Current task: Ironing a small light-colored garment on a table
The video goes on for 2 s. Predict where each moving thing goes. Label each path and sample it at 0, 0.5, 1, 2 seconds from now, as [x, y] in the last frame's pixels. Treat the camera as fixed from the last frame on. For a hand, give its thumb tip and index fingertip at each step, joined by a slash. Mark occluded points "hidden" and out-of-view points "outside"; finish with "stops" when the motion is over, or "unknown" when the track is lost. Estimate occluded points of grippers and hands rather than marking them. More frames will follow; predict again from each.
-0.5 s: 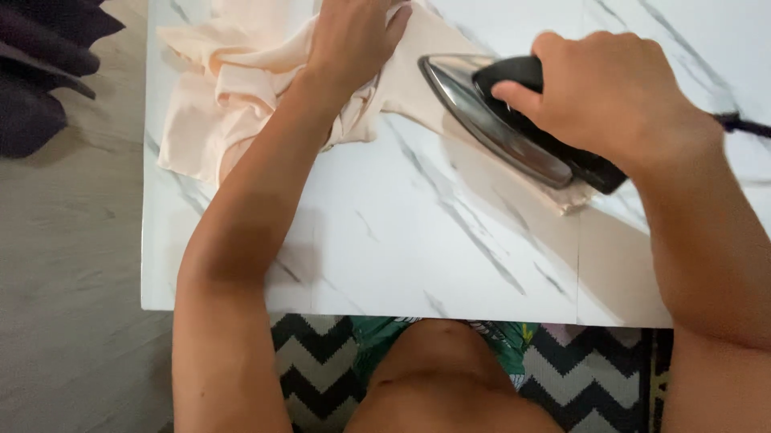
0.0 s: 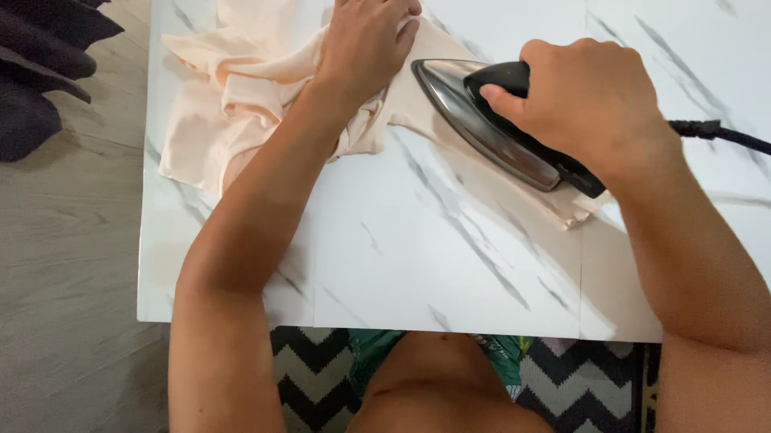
black and silver clothes iron: [504, 125] [508, 131] [501, 129] [520, 138]
left hand: [413, 20]/[414, 16] [416, 30]/[409, 18] [413, 27]/[408, 12] [416, 38]/[413, 17]
right hand: [490, 90]/[550, 96] [488, 106]/[544, 103] [481, 101]/[537, 95] [495, 100]/[551, 106]

